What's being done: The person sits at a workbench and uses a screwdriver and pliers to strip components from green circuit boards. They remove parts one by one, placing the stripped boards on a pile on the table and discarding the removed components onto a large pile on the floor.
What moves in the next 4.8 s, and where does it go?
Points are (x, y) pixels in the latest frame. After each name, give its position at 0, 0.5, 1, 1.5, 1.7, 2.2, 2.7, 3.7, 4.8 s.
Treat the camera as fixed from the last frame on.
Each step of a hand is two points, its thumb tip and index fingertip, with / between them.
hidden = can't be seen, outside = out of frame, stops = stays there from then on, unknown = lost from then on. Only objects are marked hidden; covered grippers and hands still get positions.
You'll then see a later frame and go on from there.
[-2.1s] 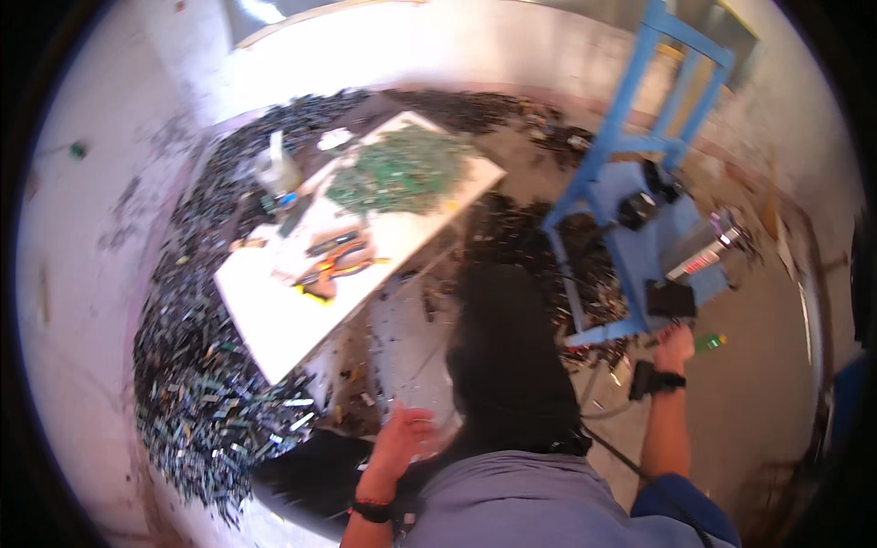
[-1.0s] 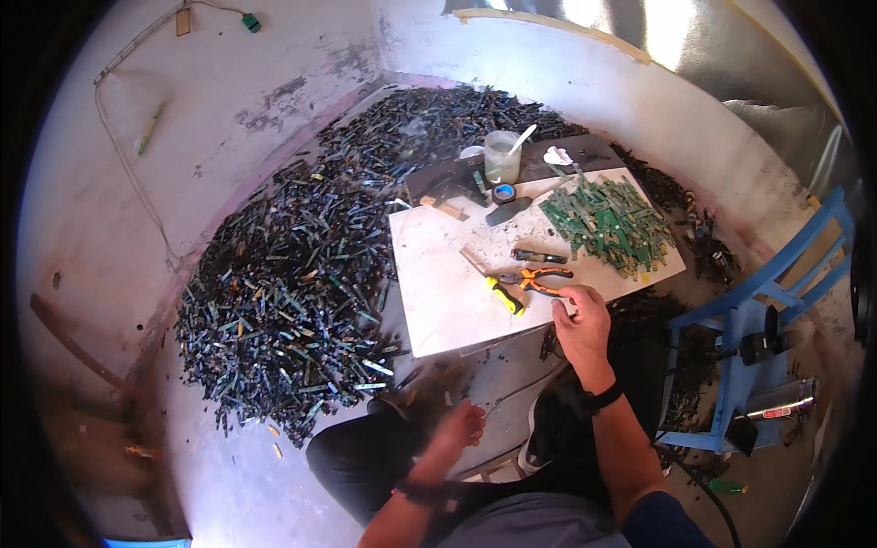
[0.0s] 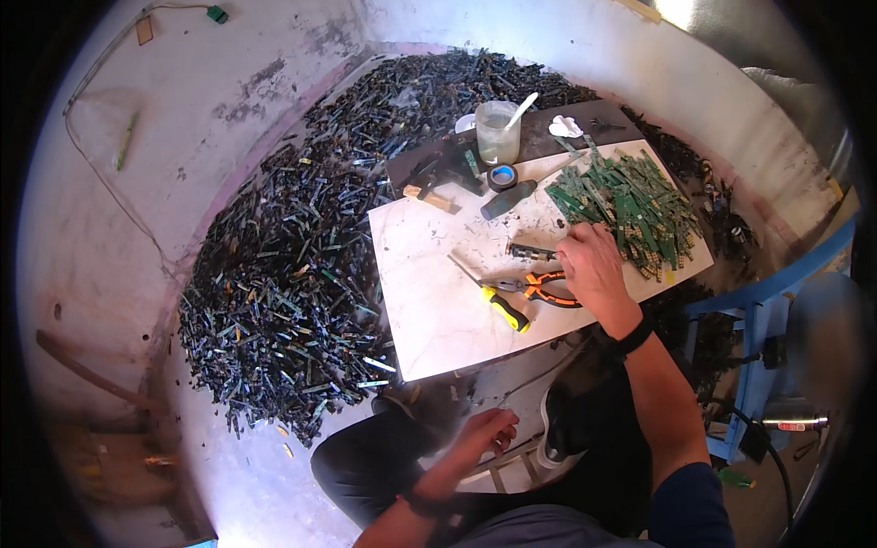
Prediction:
narrow green circuit board with black plastic frame: (534, 252) (515, 372) (507, 374) (507, 374) (510, 371) (508, 375) (506, 383) (506, 384) (509, 392)
left hand: (509, 415)/(515, 423) (481, 367)/(524, 398) (486, 387)/(507, 406) (497, 381)/(510, 406) (503, 379)/(510, 404) (505, 383)/(511, 408) (495, 380)/(507, 416) (494, 377)/(507, 412) (496, 379)/(507, 421)
right hand: (567, 255)/(567, 255) (547, 358)/(544, 350) (523, 375)/(513, 362) (525, 360)/(509, 343) (531, 355)/(516, 342) (529, 351)/(512, 347) (529, 351)/(509, 349) (523, 358)/(508, 356) (526, 367)/(513, 365)

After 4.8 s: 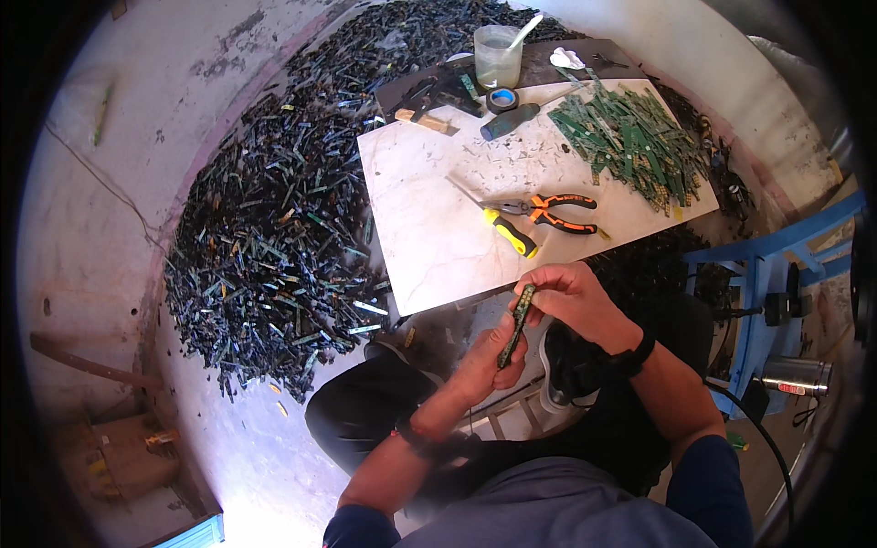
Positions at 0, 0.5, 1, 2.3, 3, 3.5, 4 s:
narrow green circuit board with black plastic frame: (517, 325) (519, 328) (517, 334) (508, 322) (504, 302) (496, 297) (493, 294)
left hand: (501, 313)/(513, 360) (502, 316)/(514, 364) (500, 321)/(511, 371) (451, 294)/(494, 336) (518, 323)/(526, 326) (519, 310)/(520, 323) (501, 298)/(514, 324)
right hand: (534, 299)/(519, 296) (540, 299)/(523, 296) (539, 304)/(526, 302) (546, 317)/(553, 313) (546, 313)/(550, 317) (536, 321)/(539, 325) (525, 326)/(521, 319)

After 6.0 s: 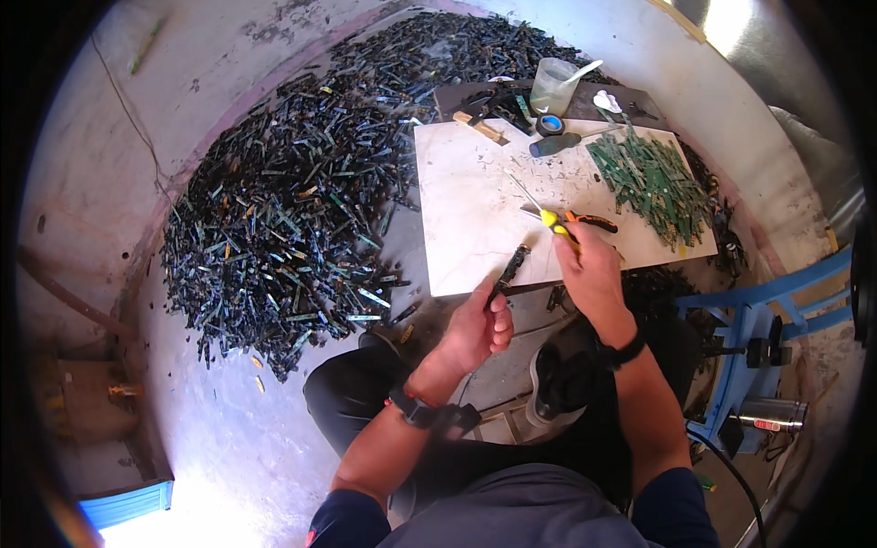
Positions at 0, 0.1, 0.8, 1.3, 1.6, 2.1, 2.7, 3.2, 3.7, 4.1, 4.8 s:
yellow and black screwdriver: (550, 219) (555, 223) (568, 299) (563, 297) (560, 299) (567, 308) (569, 303) (568, 296) (564, 287) (562, 304) (560, 304)
left hand: (487, 278)/(492, 309) (487, 277)/(493, 309) (497, 279)/(503, 313) (501, 280)/(501, 319) (506, 284)/(510, 319) (505, 282)/(509, 325) (509, 283)/(506, 326) (511, 286)/(506, 326) (507, 283)/(503, 321) (493, 276)/(498, 314) (488, 274)/(485, 312)
right hand: (556, 238)/(565, 238) (565, 246)/(572, 241) (587, 314)/(587, 293) (583, 306)/(582, 293) (580, 307)/(579, 297) (587, 323)/(584, 305) (589, 317)/(581, 296) (583, 308)/(586, 297) (578, 288)/(575, 281) (577, 315)/(571, 288) (575, 310)/(568, 295)

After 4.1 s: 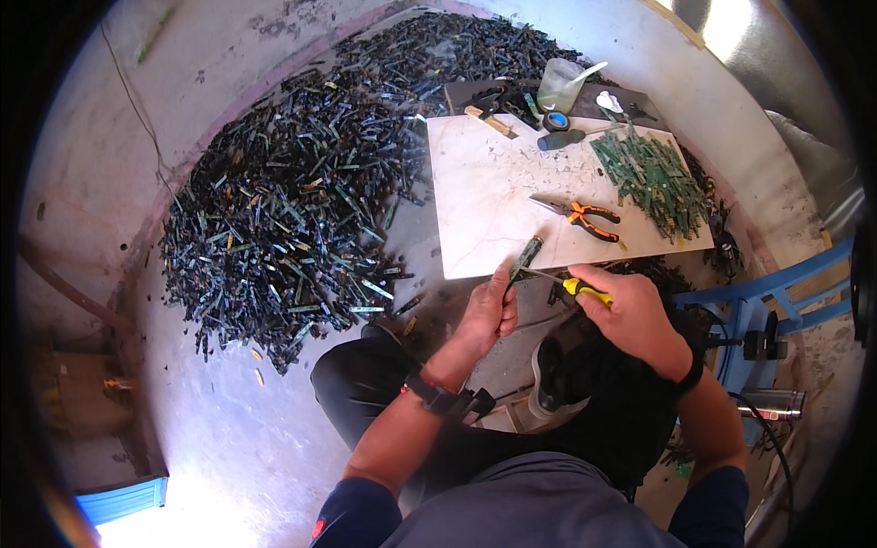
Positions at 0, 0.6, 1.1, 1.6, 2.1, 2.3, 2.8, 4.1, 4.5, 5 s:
narrow green circuit board with black plastic frame: (518, 267) (512, 270) (511, 269) (512, 266) (506, 266) (507, 263) (515, 271) (517, 311) (510, 362) (526, 371)
yellow and black screwdriver: (571, 285) (569, 286) (568, 288) (560, 299) (565, 291) (564, 291) (581, 288) (533, 232) stops
left hand: (502, 262)/(506, 300) (498, 260)/(494, 298) (495, 261)/(489, 302) (494, 262)/(492, 300) (485, 260)/(492, 297) (481, 261)/(492, 296) (493, 271)/(494, 301) (514, 288)/(511, 324) (504, 335)/(508, 376) (514, 350)/(517, 384)
right hand: (586, 296)/(579, 271) (583, 293)/(575, 279) (585, 288)/(574, 286) (573, 313)/(570, 294) (582, 296)/(569, 291) (582, 293)/(569, 293) (600, 293)/(583, 285) (538, 306)/(531, 288) (531, 359)/(532, 352) (543, 372)/(540, 361)

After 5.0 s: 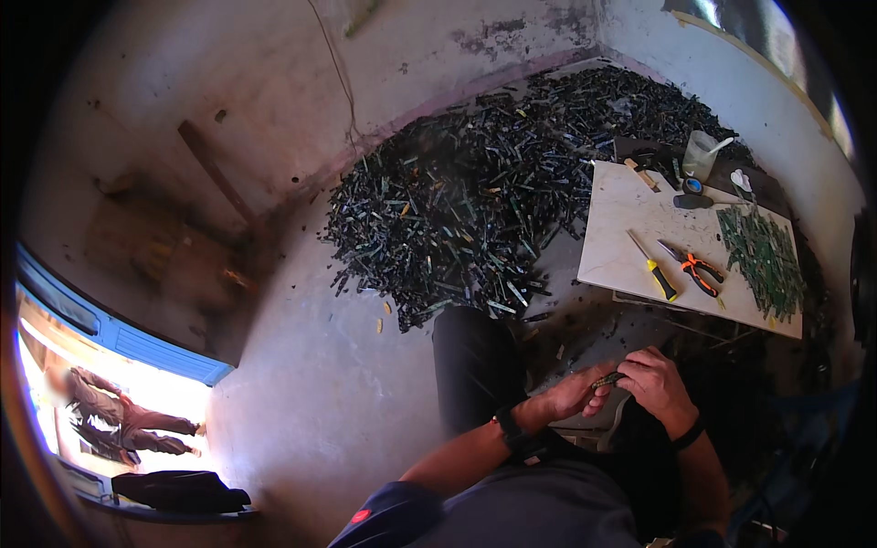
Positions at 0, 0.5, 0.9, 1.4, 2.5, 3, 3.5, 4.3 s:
narrow green circuit board with black plastic frame: (610, 379) (615, 380) (619, 375) (622, 372) (632, 371) (646, 360) (639, 372) (640, 376)
left hand: (608, 359)/(598, 390) (613, 360)/(601, 395) (616, 362)/(606, 394) (615, 363)/(606, 393) (628, 370)/(616, 400) (642, 369)/(631, 400) (626, 394)/(633, 376) (631, 395)/(634, 389)
right hand: (623, 385)/(623, 371) (630, 385)/(632, 372) (634, 378)/(634, 367) (633, 375)/(629, 369) (647, 373)/(637, 364) (652, 363)/(649, 360) (649, 371)/(642, 360) (642, 378)/(637, 362)

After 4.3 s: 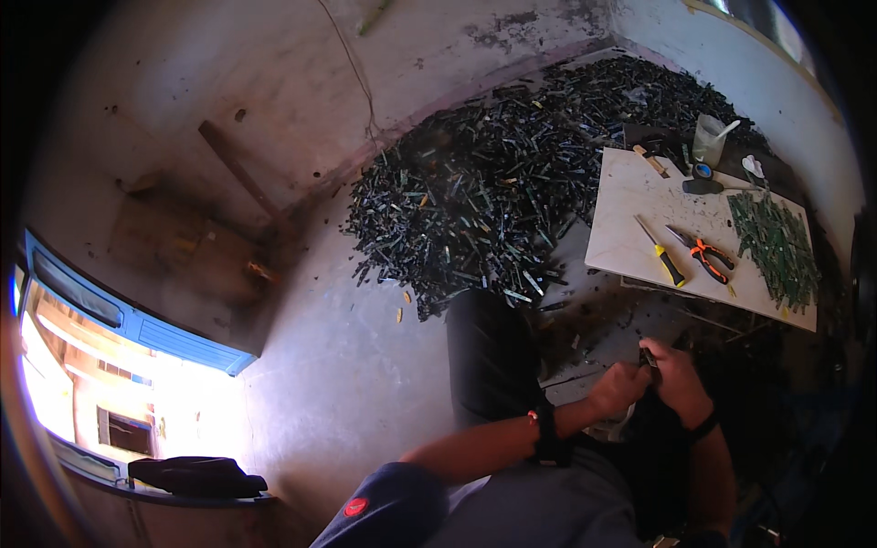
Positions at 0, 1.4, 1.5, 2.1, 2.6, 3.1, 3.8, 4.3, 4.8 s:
narrow green circuit board with black plastic frame: (650, 363) (671, 356) (662, 359) (650, 329) (658, 324) (649, 328) (651, 331) (651, 331) (643, 311)
left hand: (641, 384)/(644, 378) (667, 373)/(656, 396) (663, 369)/(654, 391) (657, 338)/(647, 355) (652, 344)/(646, 342) (645, 344)/(634, 346) (650, 354)/(636, 355) (657, 336)/(648, 360) (640, 308)/(638, 336)
right hand: (651, 365)/(646, 348) (675, 348)/(678, 325) (668, 352)/(674, 327) (684, 321)/(687, 307) (656, 319)/(662, 310) (658, 320)/(651, 317) (658, 322)/(650, 319) (656, 321)/(655, 317) (688, 290)/(692, 284)

